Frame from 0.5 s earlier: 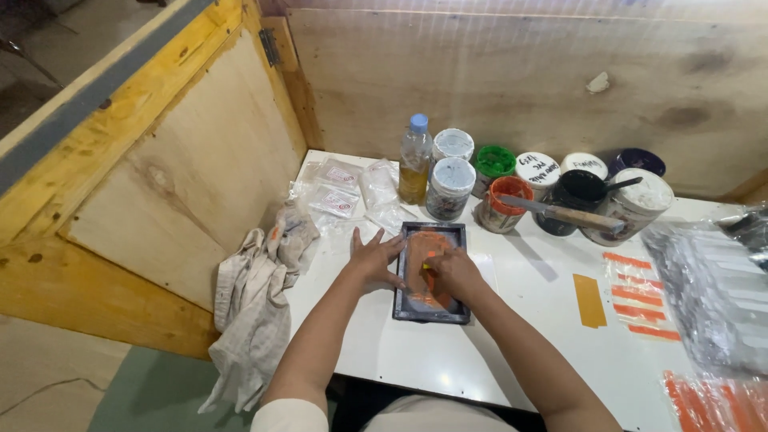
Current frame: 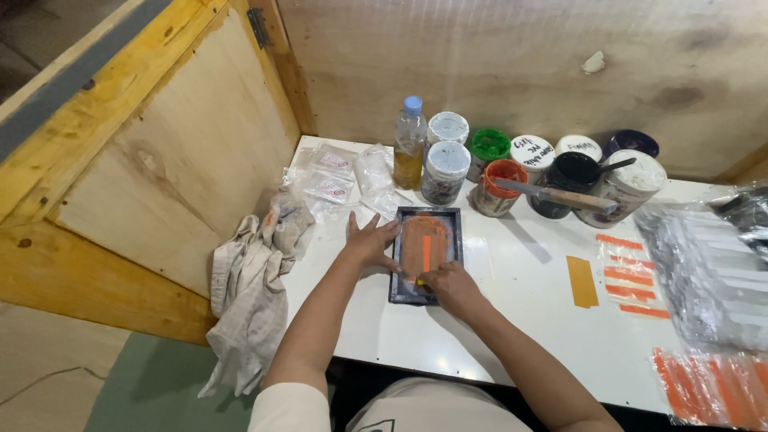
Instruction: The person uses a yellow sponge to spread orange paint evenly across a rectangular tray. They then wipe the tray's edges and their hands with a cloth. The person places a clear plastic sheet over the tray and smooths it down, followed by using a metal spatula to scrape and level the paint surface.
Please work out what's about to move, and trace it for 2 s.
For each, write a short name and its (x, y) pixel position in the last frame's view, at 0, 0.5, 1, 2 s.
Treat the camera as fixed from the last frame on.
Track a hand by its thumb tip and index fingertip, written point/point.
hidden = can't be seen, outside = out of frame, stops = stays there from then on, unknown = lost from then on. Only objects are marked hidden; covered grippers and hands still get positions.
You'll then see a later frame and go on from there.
small yellow sponge: (421, 282) (428, 224) (420, 238) (434, 226)
right hand: (429, 286)/(422, 281) (432, 228)/(429, 223) (421, 242)/(421, 239) (438, 229)/(434, 225)

